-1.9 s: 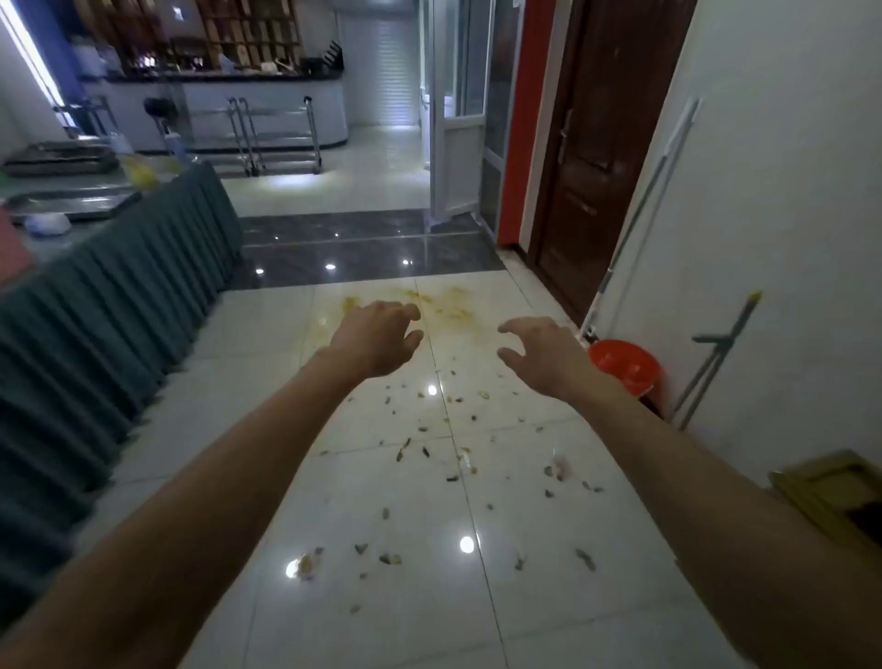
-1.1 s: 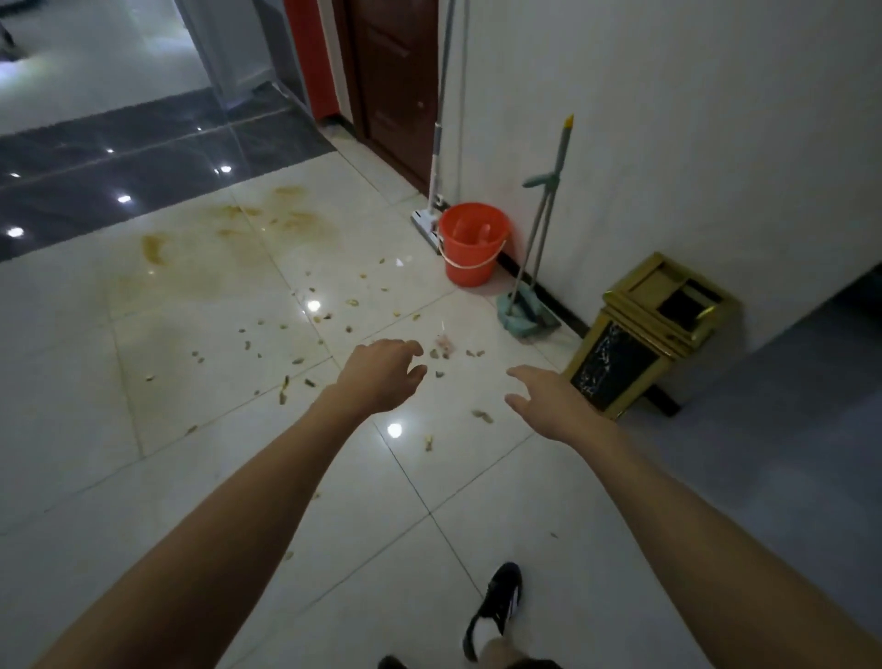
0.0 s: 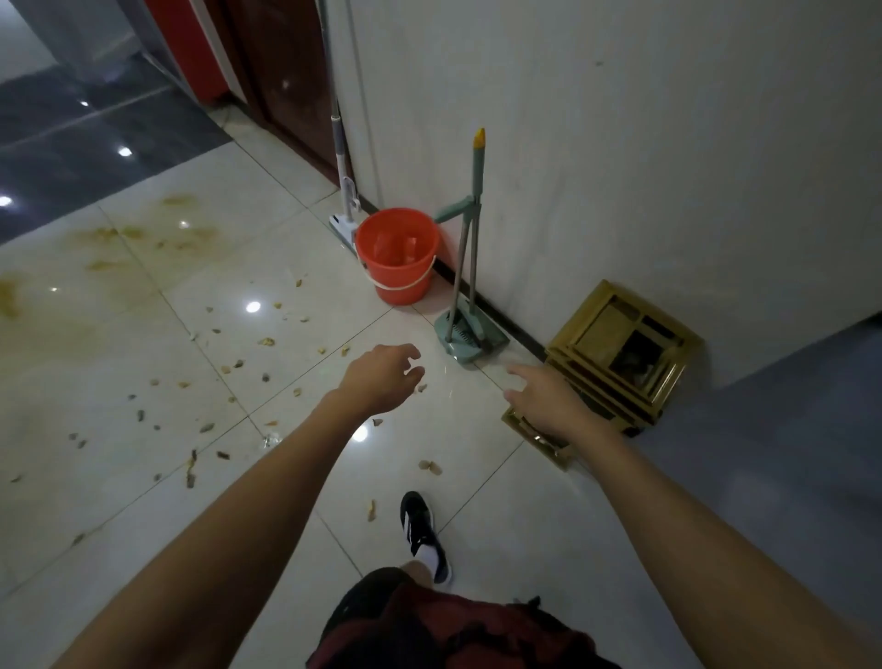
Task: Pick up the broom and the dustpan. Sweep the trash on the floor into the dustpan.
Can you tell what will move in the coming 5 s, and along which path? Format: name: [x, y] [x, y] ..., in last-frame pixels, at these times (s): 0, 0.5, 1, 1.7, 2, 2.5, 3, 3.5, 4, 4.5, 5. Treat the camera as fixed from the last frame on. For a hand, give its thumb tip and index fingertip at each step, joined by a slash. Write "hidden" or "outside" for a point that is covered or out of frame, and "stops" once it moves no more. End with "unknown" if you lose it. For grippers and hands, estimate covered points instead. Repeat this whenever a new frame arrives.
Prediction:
green broom with yellow tip: [474, 248] [474, 248] [474, 248] [481, 247] [484, 256] [477, 265] [446, 284] [402, 325] [374, 330] [367, 315] [383, 342]
green long-handled dustpan: [469, 334] [469, 334] [469, 334] [463, 326] [462, 329] [456, 337] [416, 325] [375, 348] [314, 331] [304, 349] [311, 366]
left hand: [423, 365]/[418, 355] [420, 263]/[416, 255] [466, 187]/[463, 188] [487, 227]/[479, 230] [486, 244]/[481, 241] [480, 248]/[472, 250] [444, 280]/[439, 274] [403, 336]/[396, 328] [386, 357]/[367, 341] [350, 368]/[343, 350] [333, 398]/[328, 378]
right hand: [506, 391]/[508, 367] [493, 280]/[495, 271] [522, 218]/[524, 217] [505, 210]/[505, 213] [508, 205]/[506, 209] [501, 203]/[499, 207] [453, 254]/[456, 265] [410, 323]/[406, 324] [386, 345]/[379, 329] [394, 339]/[388, 315] [418, 368]/[416, 353]

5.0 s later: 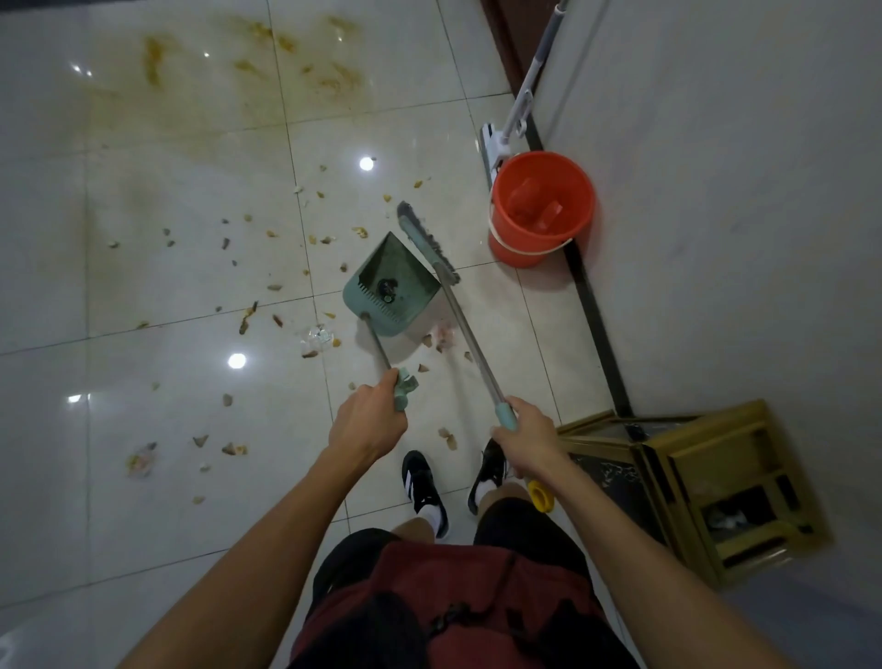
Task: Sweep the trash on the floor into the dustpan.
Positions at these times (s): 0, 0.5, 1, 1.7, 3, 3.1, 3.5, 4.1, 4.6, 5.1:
green broom with yellow tip: [473, 345] [522, 391] [481, 406] [419, 472] [286, 532] [270, 526] [308, 615] outside outside [199, 614]
green long-handled dustpan: [389, 287] [396, 326] [386, 376] [292, 455] [197, 494] [183, 489] [208, 538] outside outside [103, 558]
scattered shells and wrapper scraps: [283, 297] [283, 297] [283, 297] [283, 297] [180, 389] [168, 382] [298, 325] [298, 325] [298, 325] [123, 421]
left hand: [392, 406]/[397, 374] [395, 435]/[397, 405] [375, 477]/[377, 445] [264, 545]/[279, 517] [139, 572]/[163, 542] [126, 558]/[149, 536] [154, 599]/[177, 573] outside outside [47, 607]/[72, 587]
right hand: [498, 427]/[504, 400] [541, 466]/[539, 439] [490, 453]/[491, 452] [431, 547]/[431, 523] [275, 598]/[278, 587] [258, 598]/[260, 587] outside/[300, 668] outside outside outside

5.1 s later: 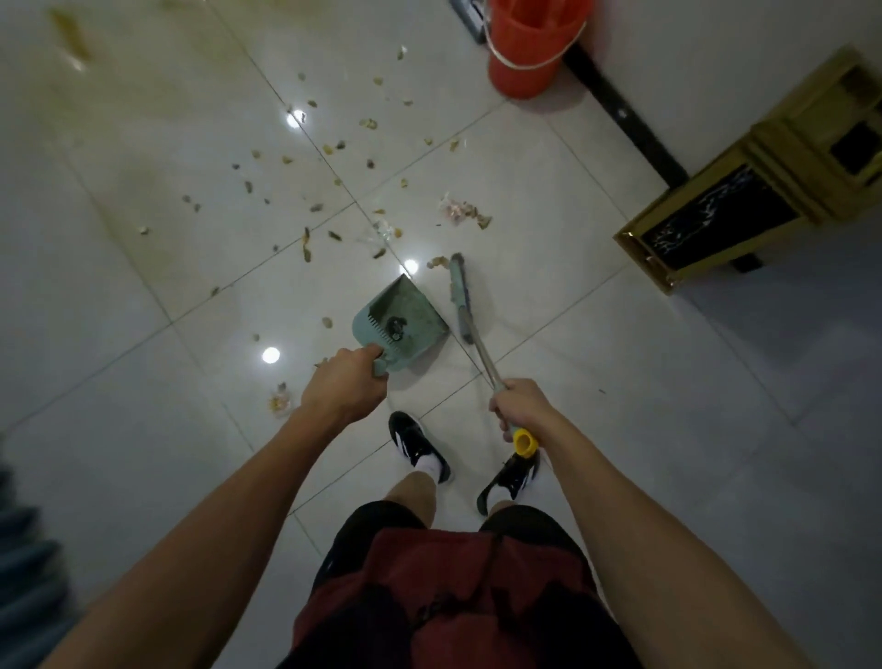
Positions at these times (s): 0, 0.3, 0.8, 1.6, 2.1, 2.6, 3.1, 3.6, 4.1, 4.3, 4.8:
green broom with yellow tip: [484, 356] [478, 333] [469, 311] [329, 389] [259, 527] [289, 464] [333, 367] [374, 278] [288, 305] [220, 324] [167, 342]
green long-handled dustpan: [400, 324] [359, 302] [386, 284] [244, 470] [221, 634] [253, 603] [287, 496] [289, 405] [214, 411] [157, 430] [89, 427]
scattered shells and wrapper scraps: [351, 221] [325, 210] [348, 196] [349, 240] [349, 240] [274, 314] [306, 240] [333, 185] [346, 214] stops
left hand: [381, 368]/[384, 360] [351, 349]/[355, 340] [373, 346]/[371, 330] [275, 538]/[263, 519] outside/[250, 655] [303, 654]/[290, 626] [313, 539]/[292, 519] [313, 443]/[293, 430] [248, 471]/[239, 451] [187, 489]/[176, 464] [89, 484]/[93, 462]
right hand: [500, 411]/[496, 408] [493, 388]/[486, 384] [486, 350]/[482, 351] [390, 410]/[384, 405] [310, 518]/[315, 511] [338, 425]/[346, 424] [388, 324]/[383, 326] [435, 245]/[432, 248] [358, 282]/[356, 283] [286, 302]/[289, 300] [226, 326]/[223, 322]

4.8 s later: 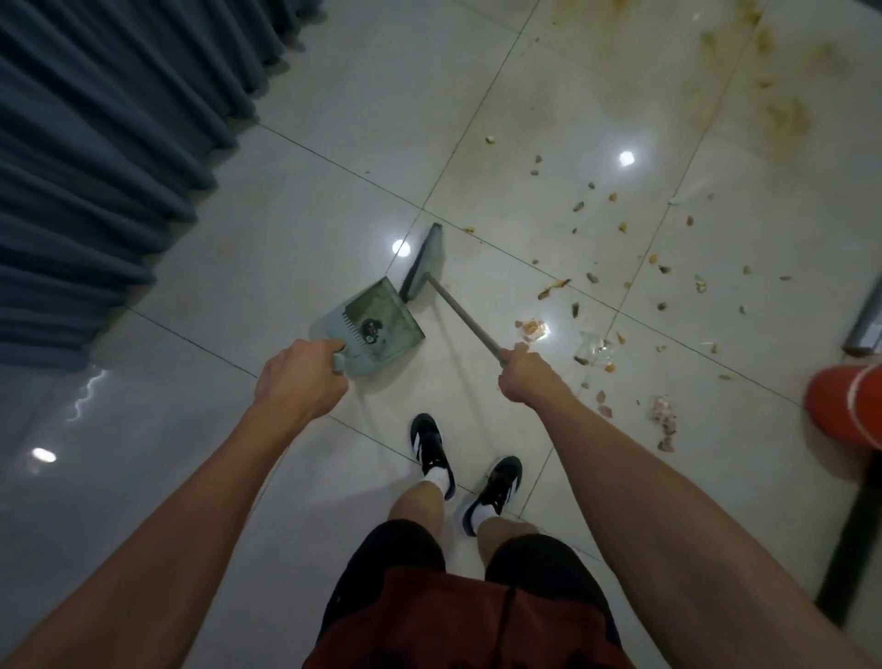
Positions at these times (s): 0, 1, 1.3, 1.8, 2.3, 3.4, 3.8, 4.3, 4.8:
green broom with yellow tip: [464, 317] [639, 380] [580, 302] [505, 218] [575, 280] [502, 199] [552, 269] [593, 303] [532, 145]
green long-handled dustpan: [375, 327] [544, 336] [490, 280] [414, 181] [489, 206] [396, 135] [447, 187] [503, 235] [445, 93]
scattered shells and wrapper scraps: [599, 306] [702, 355] [678, 329] [616, 252] [646, 285] [602, 231] [621, 269] [604, 330] [604, 330]
left hand: [332, 369]/[345, 345] [491, 350]/[498, 330] [439, 303]/[445, 287] [368, 198]/[382, 185] [436, 204]/[451, 200] [342, 128]/[363, 131] [393, 175]/[413, 173] [442, 212]/[456, 215] [386, 92]/[402, 96]
right hand: [511, 372]/[505, 353] [668, 464]/[658, 448] [609, 375]/[600, 356] [523, 279]/[521, 277] [584, 345]/[582, 342] [502, 263]/[503, 263] [543, 338]/[543, 334] [577, 375]/[578, 369] [542, 208]/[536, 218]

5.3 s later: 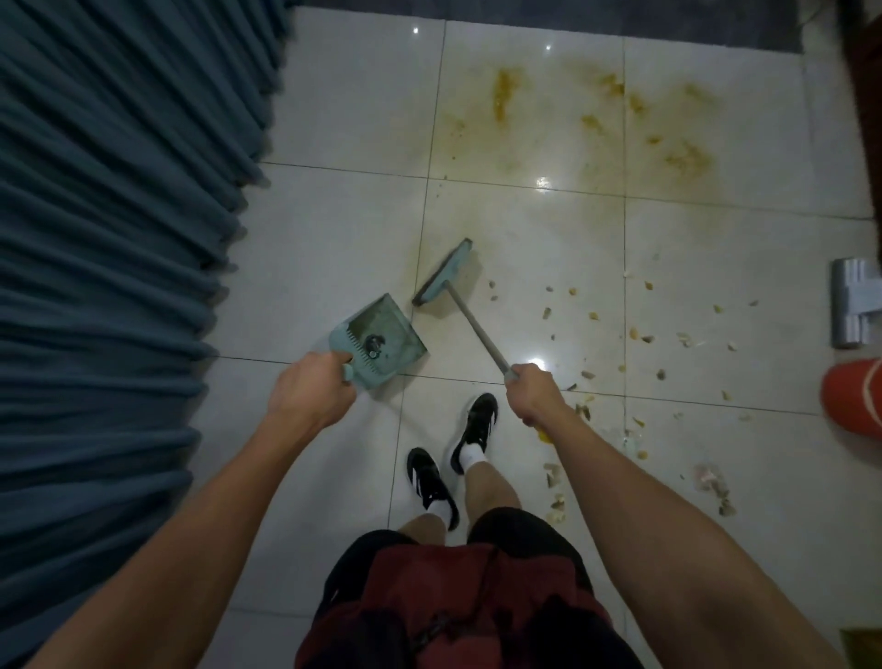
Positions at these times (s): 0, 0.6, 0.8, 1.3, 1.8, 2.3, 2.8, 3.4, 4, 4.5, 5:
green broom with yellow tip: [477, 328] [524, 289] [553, 301] [555, 303] [600, 311] [683, 371] [731, 408] [716, 278] [718, 249] [734, 351] [776, 379]
green long-handled dustpan: [379, 342] [432, 271] [447, 265] [456, 263] [519, 271] [634, 300] [689, 310] [674, 215] [678, 173] [715, 234] [737, 271]
scattered shells and wrapper scraps: [620, 407] [645, 363] [645, 364] [647, 380] [690, 380] [728, 409] [742, 429] [731, 348] [729, 322] [726, 378] [752, 407]
left hand: [340, 379]/[349, 359] [381, 289]/[388, 285] [393, 276]/[404, 270] [402, 274]/[419, 263] [468, 271]/[475, 268] [592, 288]/[600, 278] [653, 288]/[660, 284] [636, 190]/[642, 197] [642, 157]/[648, 160] [683, 210]/[687, 214] [712, 229]/[712, 236]
right hand: [515, 380]/[510, 385] [555, 340]/[551, 344] [574, 357]/[572, 360] [572, 362]/[566, 366] [626, 363]/[621, 360] [706, 440]/[696, 435] [740, 475]/[731, 472] [712, 326]/[700, 333] [713, 293]/[704, 299] [720, 401]/[711, 403] [759, 423]/[742, 423]

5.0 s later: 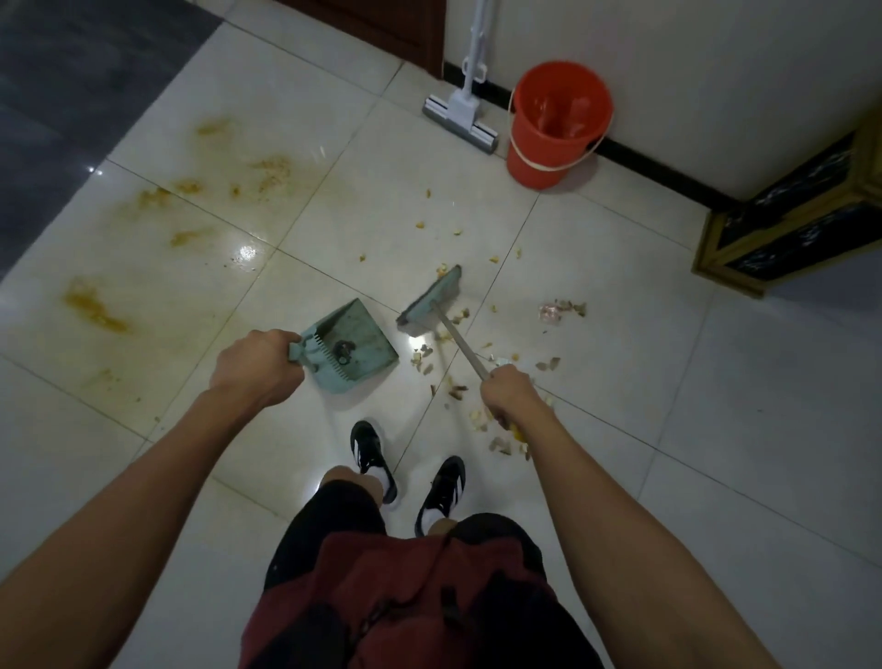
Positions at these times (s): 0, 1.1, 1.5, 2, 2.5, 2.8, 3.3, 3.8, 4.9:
green broom with yellow tip: [464, 346] [387, 246] [448, 296] [492, 323] [464, 237] [438, 164] [390, 103] [403, 128] [462, 293]
green long-handled dustpan: [347, 346] [269, 210] [338, 229] [399, 247] [373, 170] [338, 112] [322, 69] [323, 80] [395, 205]
scattered shells and wrapper scraps: [482, 370] [419, 283] [457, 327] [479, 357] [467, 311] [445, 260] [425, 209] [424, 217] [475, 308]
left hand: [290, 362]/[300, 352] [221, 226]/[237, 220] [283, 255]/[302, 242] [349, 261]/[363, 254] [335, 193]/[350, 186] [298, 122]/[315, 120] [269, 87]/[285, 91] [280, 89]/[294, 93] [359, 184]/[372, 191]
right hand: [494, 388]/[490, 395] [405, 295]/[410, 298] [465, 345]/[468, 345] [503, 367]/[504, 369] [479, 286]/[481, 290] [448, 209]/[452, 212] [397, 140]/[408, 146] [408, 172]/[412, 176] [440, 346]/[446, 349]

